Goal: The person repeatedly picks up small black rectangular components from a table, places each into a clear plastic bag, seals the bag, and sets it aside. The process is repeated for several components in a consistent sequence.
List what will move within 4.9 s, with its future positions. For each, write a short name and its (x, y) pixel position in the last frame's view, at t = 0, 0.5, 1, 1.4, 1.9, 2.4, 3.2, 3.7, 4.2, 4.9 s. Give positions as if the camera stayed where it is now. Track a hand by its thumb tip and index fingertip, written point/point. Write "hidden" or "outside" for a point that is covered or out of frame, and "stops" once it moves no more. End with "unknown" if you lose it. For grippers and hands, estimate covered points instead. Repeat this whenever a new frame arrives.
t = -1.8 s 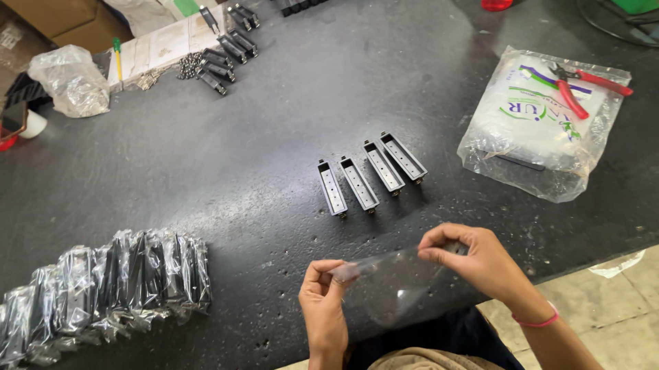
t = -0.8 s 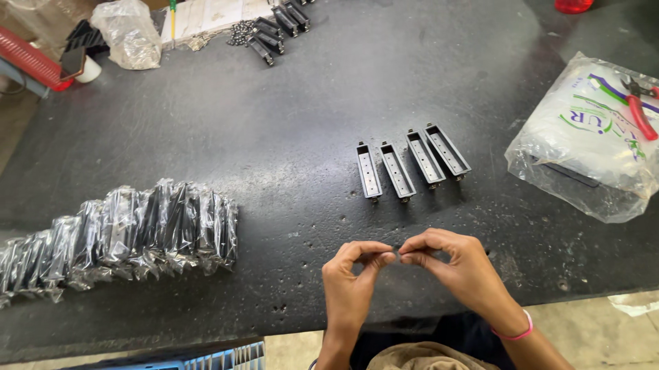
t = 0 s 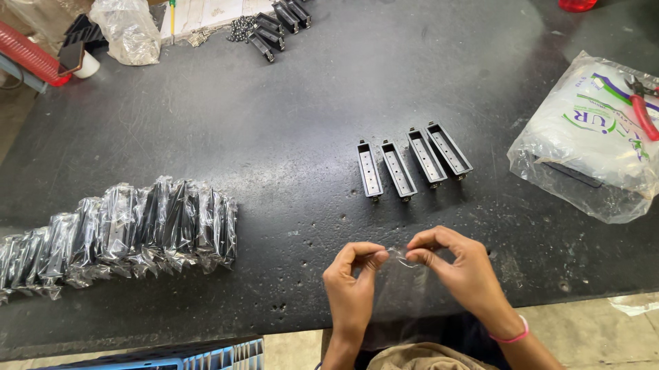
clear plastic bag: (402, 291) (402, 292) (405, 295) (404, 291) (402, 295) (396, 295) (401, 281) (411, 255) (447, 244) (327, 246)
left hand: (383, 252)/(380, 250) (387, 251)/(387, 261) (399, 265)/(393, 263) (383, 255)/(384, 256) (393, 250)/(393, 268) (383, 239)/(385, 247) (359, 229)/(366, 208) (431, 274)/(434, 259) (408, 276)/(408, 270) (289, 245)/(278, 239)
right hand: (412, 255)/(413, 250) (415, 252)/(419, 250) (409, 270)/(416, 265) (417, 259)/(418, 255) (415, 255)/(419, 264) (418, 257)/(409, 258) (443, 246)/(437, 260) (421, 254)/(409, 241) (394, 260)/(410, 200) (358, 289)/(357, 234)

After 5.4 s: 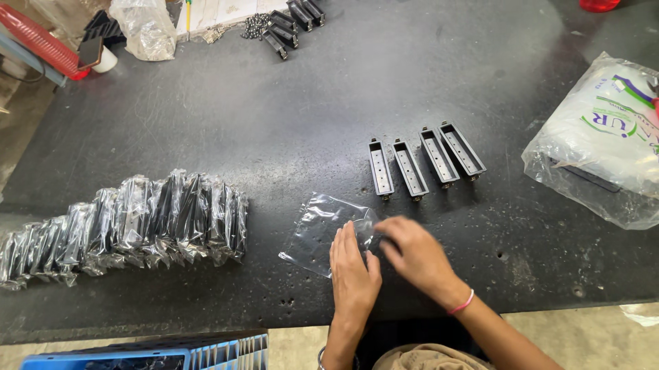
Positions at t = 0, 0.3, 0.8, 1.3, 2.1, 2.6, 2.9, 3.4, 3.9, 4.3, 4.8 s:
clear plastic bag: (324, 236) (324, 237) (326, 235) (328, 239) (353, 237) (351, 239) (351, 238) (369, 242) (371, 274) (365, 265) (365, 263)
black rectangular component: (381, 169) (381, 169) (398, 212) (411, 264) (366, 252) (354, 251) (346, 242) (355, 252) (369, 278) (361, 265) (362, 265)
left hand: (370, 252)/(348, 222) (361, 243)/(349, 222) (359, 238)/(351, 221) (371, 247)/(361, 226) (405, 257)/(395, 230) (406, 254)/(396, 226) (384, 241)/(385, 218) (353, 235)/(356, 231) (358, 242)/(325, 219) (354, 223)/(342, 227) (359, 230)/(358, 229)
right hand: (381, 241)/(374, 218) (383, 212)/(389, 196) (410, 246)/(419, 239) (444, 274)/(445, 274) (389, 256)/(381, 235) (390, 260)/(381, 263) (394, 266)/(384, 249) (418, 249)/(409, 241) (432, 244)/(424, 238) (429, 248)/(422, 240) (408, 252)/(406, 233)

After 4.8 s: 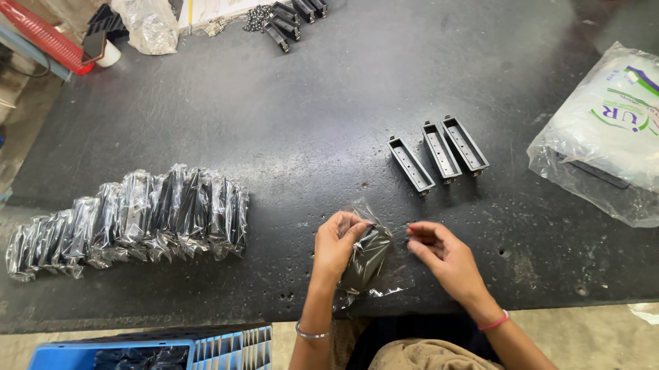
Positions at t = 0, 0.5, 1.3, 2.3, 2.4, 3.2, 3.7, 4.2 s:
clear plastic bag: (369, 257) (375, 255) (386, 268) (394, 275) (393, 274) (392, 278) (395, 250) (399, 253)
black rectangular component: (366, 259) (379, 263) (386, 273) (391, 280) (391, 279) (390, 280) (391, 254) (389, 255)
left hand: (363, 224)/(362, 224) (333, 223)/(331, 219) (367, 239)/(360, 238) (393, 259)/(378, 222) (396, 256)/(372, 218) (389, 256)/(383, 244) (387, 243)/(381, 227) (395, 250)/(389, 234)
right hand: (412, 247)/(411, 228) (396, 256)/(388, 241) (399, 269)/(389, 250) (405, 276)/(391, 257) (404, 275)/(392, 258) (402, 269)/(394, 247) (407, 246)/(395, 227) (413, 245)/(399, 229)

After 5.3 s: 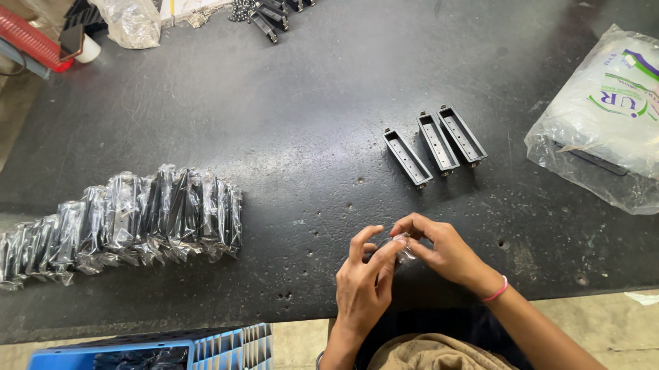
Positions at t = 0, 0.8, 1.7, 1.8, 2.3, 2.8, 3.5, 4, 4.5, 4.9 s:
clear plastic bag: (397, 252) (389, 258) (391, 253) (391, 251) (393, 256) (393, 252) (396, 232) (136, 181) (134, 192) hidden
black rectangular component: (389, 257) (383, 264) (387, 258) (387, 257) (386, 260) (387, 257) (396, 234) (138, 183) (135, 194) hidden
left hand: (393, 258)/(399, 238) (385, 259)/(386, 246) (391, 256)/(388, 243) (391, 256)/(387, 243) (389, 256)/(384, 242) (392, 252)/(387, 238) (397, 252)/(376, 221) (162, 175)/(126, 158) (146, 181)/(117, 180) (154, 210)/(125, 203)
right hand: (402, 241)/(397, 229) (398, 247)/(383, 239) (397, 248)/(391, 234) (398, 247)/(392, 234) (409, 252)/(388, 243) (411, 250)/(398, 235) (409, 215)/(403, 201) (392, 219)/(384, 207) (398, 237)/(392, 231) (395, 243)/(388, 237)

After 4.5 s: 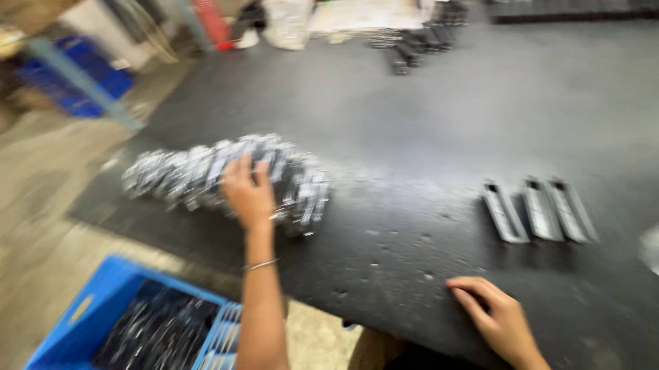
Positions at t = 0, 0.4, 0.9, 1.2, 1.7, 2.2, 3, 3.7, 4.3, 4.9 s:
clear plastic bag: hidden hidden hidden hidden hidden outside (475, 325) (467, 349) (469, 351) (473, 357)
left hand: (265, 154)/(245, 145) (263, 179)/(245, 165) (458, 276)/(445, 243) (449, 272)/(439, 247) (446, 274)/(437, 249) (444, 271)/(435, 245) (453, 294)/(447, 265) (461, 303)/(469, 294) (473, 296)/(467, 301) (473, 301)/(475, 298)
right hand: (459, 292)/(454, 283) (457, 294)/(451, 287) outside outside outside outside (453, 367)/(447, 367) (486, 315)/(489, 305) (479, 314)/(486, 312) (486, 312)/(485, 318)

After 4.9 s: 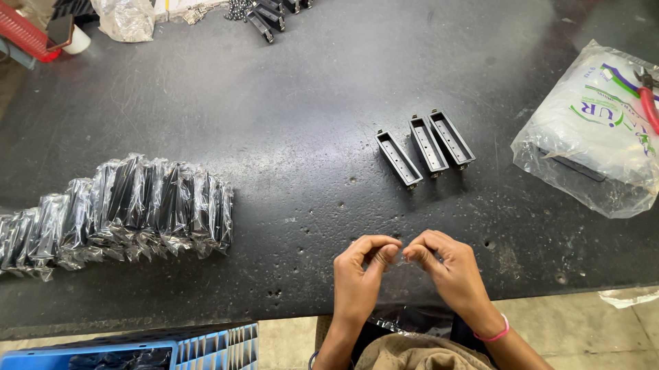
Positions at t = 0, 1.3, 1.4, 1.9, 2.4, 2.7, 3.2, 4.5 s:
clear plastic bag: (408, 295) (397, 295) (403, 298) (404, 271) (416, 290) (430, 246) (456, 239) (321, 218)
left hand: (394, 247)/(395, 243) (376, 240)/(383, 252) (376, 254)/(383, 245) (350, 232)/(358, 214) (386, 231)/(395, 201) (436, 274)/(437, 264) (442, 294)/(438, 289) (273, 233)/(283, 228)
right hand: (409, 251)/(411, 255) (407, 255)/(400, 260) (411, 254)/(404, 257) (465, 234)/(461, 263) (425, 278)/(406, 284) (429, 257)/(426, 232) (405, 229)/(424, 194) (362, 266)/(371, 208)

